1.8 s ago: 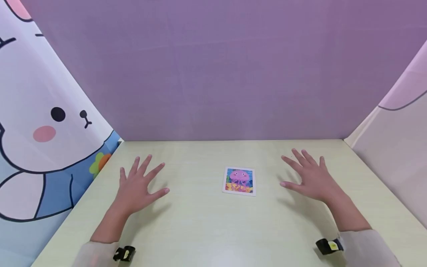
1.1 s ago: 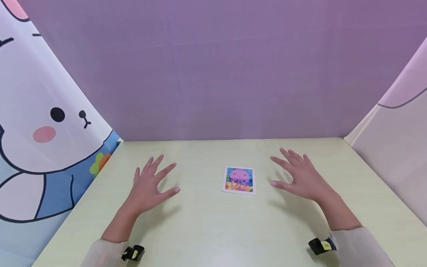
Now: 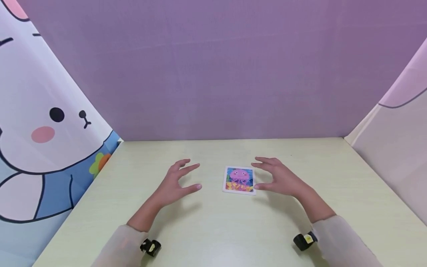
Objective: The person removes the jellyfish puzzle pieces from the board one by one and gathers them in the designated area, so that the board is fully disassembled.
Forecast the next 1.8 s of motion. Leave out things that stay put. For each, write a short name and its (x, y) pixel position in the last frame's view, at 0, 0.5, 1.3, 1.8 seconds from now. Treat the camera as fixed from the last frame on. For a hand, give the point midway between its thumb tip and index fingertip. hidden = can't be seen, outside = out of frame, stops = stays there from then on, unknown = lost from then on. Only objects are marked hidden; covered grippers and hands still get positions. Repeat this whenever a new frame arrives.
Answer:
left hand: (198, 176) (205, 176) (217, 175) (223, 174)
right hand: (253, 176) (248, 177) (239, 180) (239, 180)

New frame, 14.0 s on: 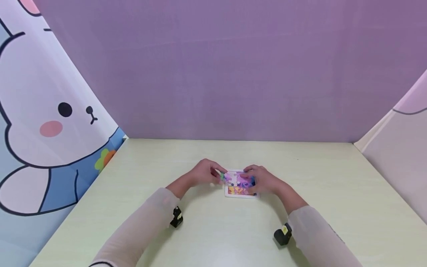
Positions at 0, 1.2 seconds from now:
green and pink puzzle piece: (227, 177) (207, 163)
left hand: (223, 179) (202, 162)

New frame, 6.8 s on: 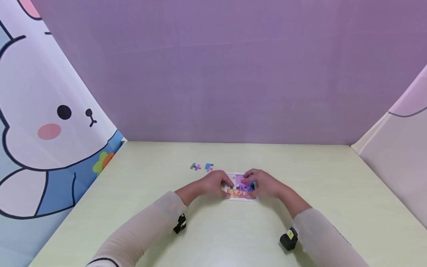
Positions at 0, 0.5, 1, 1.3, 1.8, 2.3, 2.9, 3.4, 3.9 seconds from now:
orange and yellow corner puzzle piece: (232, 194) (231, 192) (231, 192) (231, 192) (231, 191) (222, 187) (210, 183) (203, 178) (193, 172)
left hand: (230, 193) (230, 193) (230, 192) (231, 193) (228, 192) (221, 187) (209, 183) (201, 177) (191, 172)

